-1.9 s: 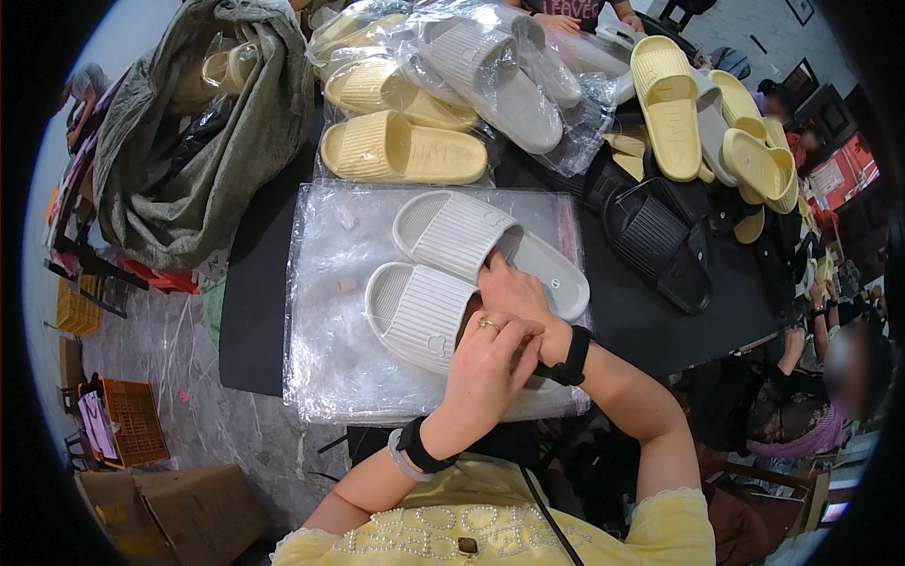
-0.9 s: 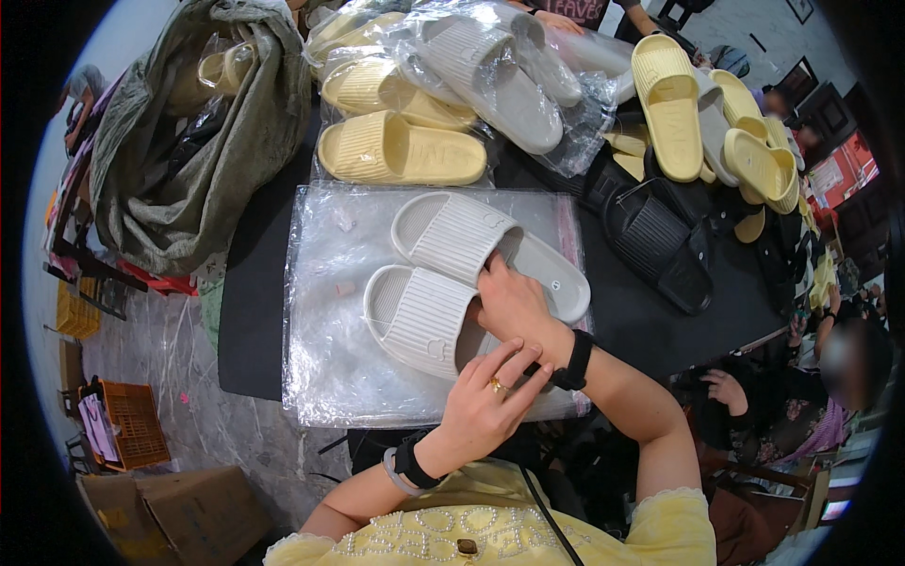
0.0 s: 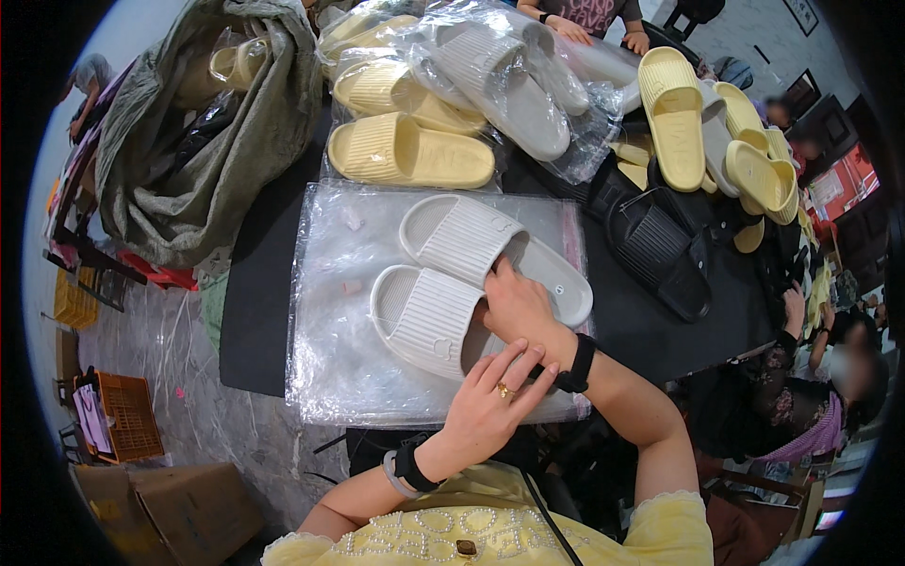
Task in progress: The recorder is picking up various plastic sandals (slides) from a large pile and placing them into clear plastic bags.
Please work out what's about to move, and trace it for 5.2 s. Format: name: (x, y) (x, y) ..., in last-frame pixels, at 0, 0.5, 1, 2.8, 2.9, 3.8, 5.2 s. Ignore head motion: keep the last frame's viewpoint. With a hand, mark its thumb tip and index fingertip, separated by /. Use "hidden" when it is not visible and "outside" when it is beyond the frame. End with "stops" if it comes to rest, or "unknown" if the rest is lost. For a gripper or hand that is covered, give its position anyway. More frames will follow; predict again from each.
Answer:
pair of light gray slides: (474, 287) (475, 288) (475, 287) (450, 298) (458, 294) (474, 380) (546, 268)
left hand: (519, 397)/(553, 366) (522, 397)/(552, 369) (370, 383)/(325, 345) (346, 343)/(317, 308) (346, 343)/(317, 309) (348, 344)/(316, 304) (362, 343)/(337, 303)
right hand: (489, 306)/(486, 277) (488, 304)/(488, 281) (495, 298)/(492, 277) (453, 302)/(463, 290) (460, 300)/(470, 288) (484, 399)/(486, 384) (553, 280)/(561, 270)

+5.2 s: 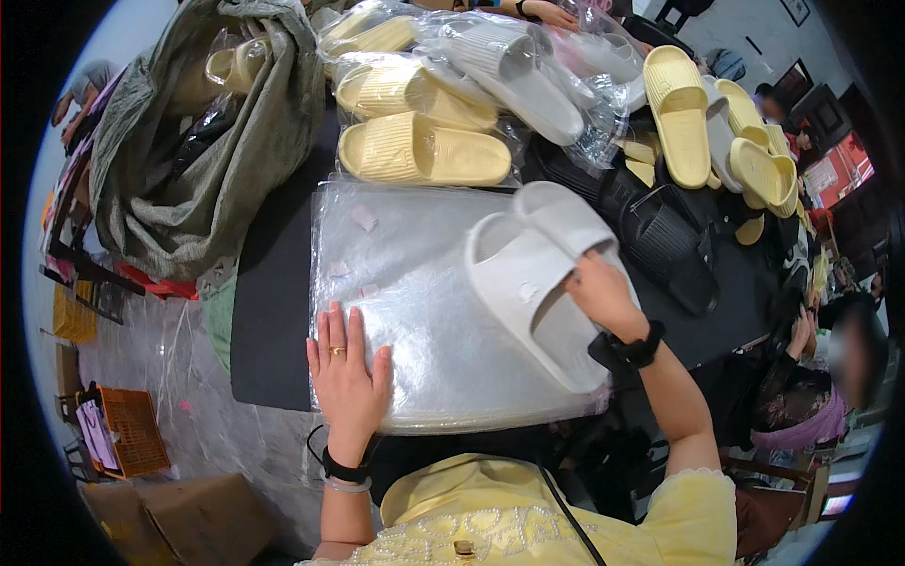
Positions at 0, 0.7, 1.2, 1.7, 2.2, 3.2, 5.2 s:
pair of light gray slides: (561, 269) (537, 327) (595, 306) (716, 298) (719, 295) (729, 308) (729, 308)
stack of clear plastic bags: (452, 304) (452, 304) (452, 304) (452, 304) (452, 304) (468, 315) (456, 325)
right hand: (566, 279)/(572, 269) (545, 347)/(553, 331) (592, 314)/(601, 307) (730, 301)/(725, 309) (732, 292)/(753, 292) (589, 340)/(615, 305) (652, 274)/(623, 239)

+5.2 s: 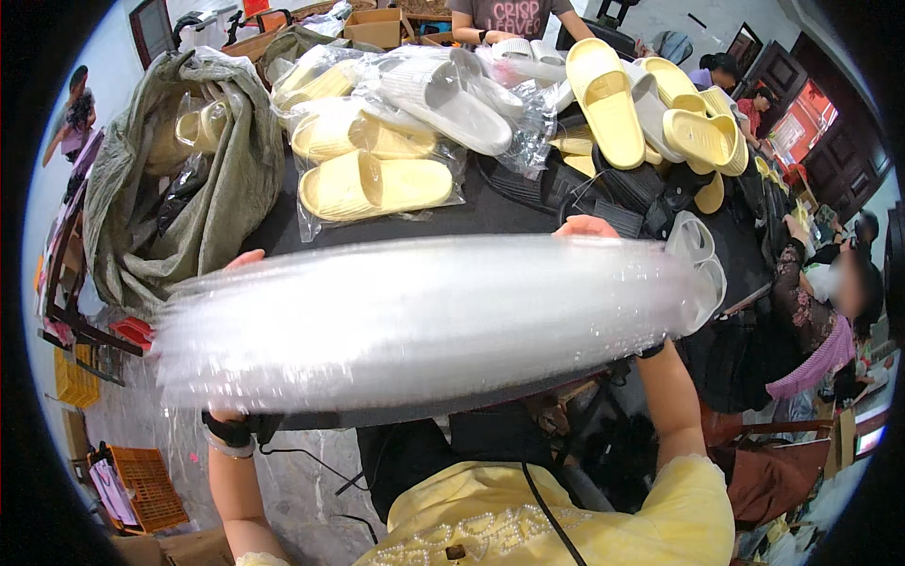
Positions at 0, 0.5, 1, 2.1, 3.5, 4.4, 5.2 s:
stack of clear plastic bags: (417, 323) (425, 283) (429, 319) (419, 317) (425, 328) stops
pair of light gray slides: (452, 99) (452, 99) (452, 99) (452, 99) (389, 211) (425, 313) (414, 314)
clear plastic bag: (467, 106) (467, 106) (467, 106) (467, 106) (410, 216) (442, 314) (434, 309)
left hand: (232, 318)/(244, 281) (207, 395)/(216, 354) (281, 365)/(283, 342) (299, 365)/(266, 327) (362, 401)/(333, 358) (316, 393)/(309, 390) (288, 395)/(290, 397)
right hand: (595, 239)/(562, 214) (582, 265)/(562, 228) (525, 308)/(525, 305) (508, 288)/(509, 277) (526, 284)/(501, 231) (490, 207)/(494, 230) (515, 181)/(484, 199)

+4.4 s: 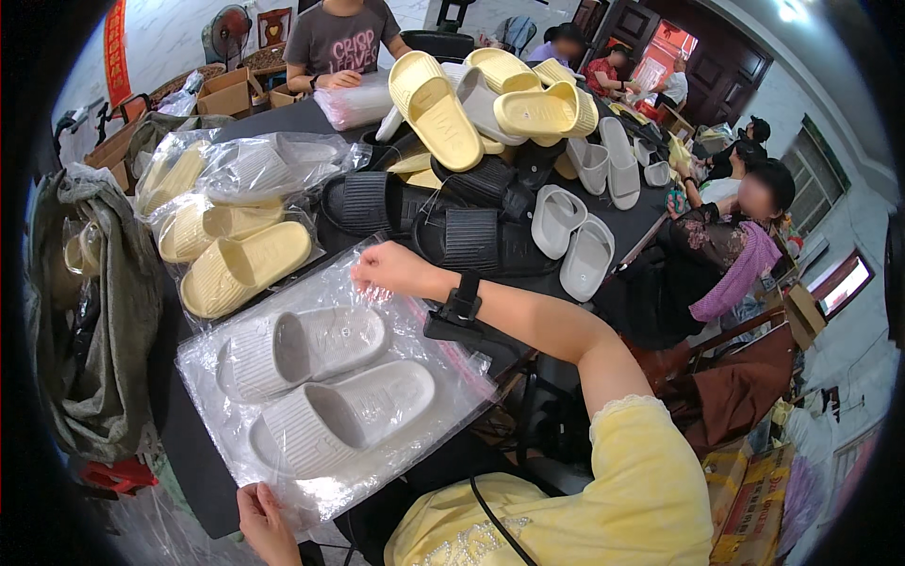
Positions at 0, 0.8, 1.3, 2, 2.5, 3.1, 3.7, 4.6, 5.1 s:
pair of light gray slides: (322, 385) (312, 389) (312, 389) (312, 389) (312, 389) (313, 397) (506, 225) (383, 316) (383, 318)
clear plastic bag: (339, 379) (328, 378) (328, 380) (326, 382) (329, 379) (328, 383) hidden (296, 395) (296, 395)
left hand: (265, 487)/(260, 486) (244, 496)/(247, 497) (259, 509)/(266, 520) (254, 506)/(251, 506) (285, 481)/(242, 455) (313, 495)/(243, 458) unknown
right hand: (347, 265)/(360, 284) (358, 235)/(337, 260) (405, 332)/(391, 344) (441, 343)/(423, 355) (375, 371)/(337, 340) (314, 406)/(283, 391) (520, 234)/(514, 212) (389, 311)/(371, 287) (395, 314)/(375, 289)

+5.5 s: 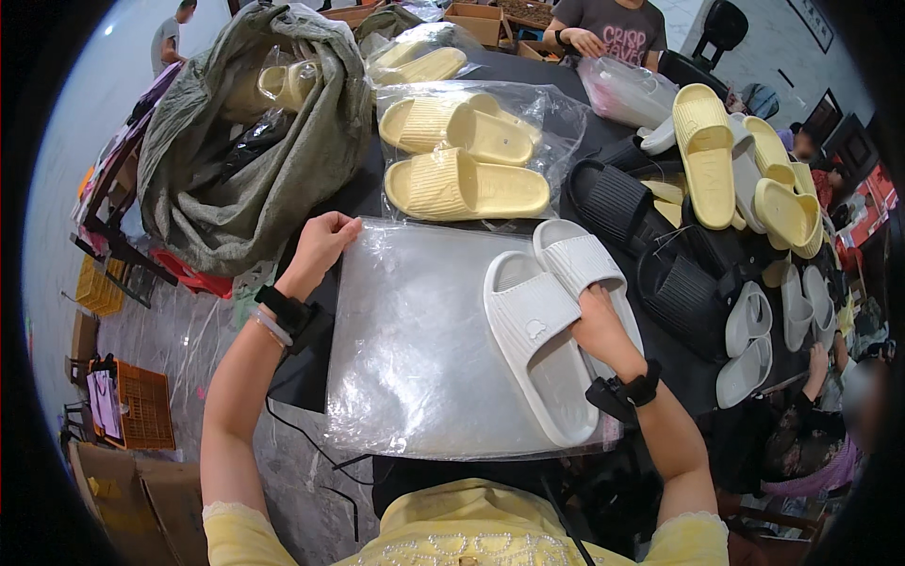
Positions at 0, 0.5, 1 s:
left hand: (361, 222)/(357, 233) (379, 347)/(376, 292) unknown

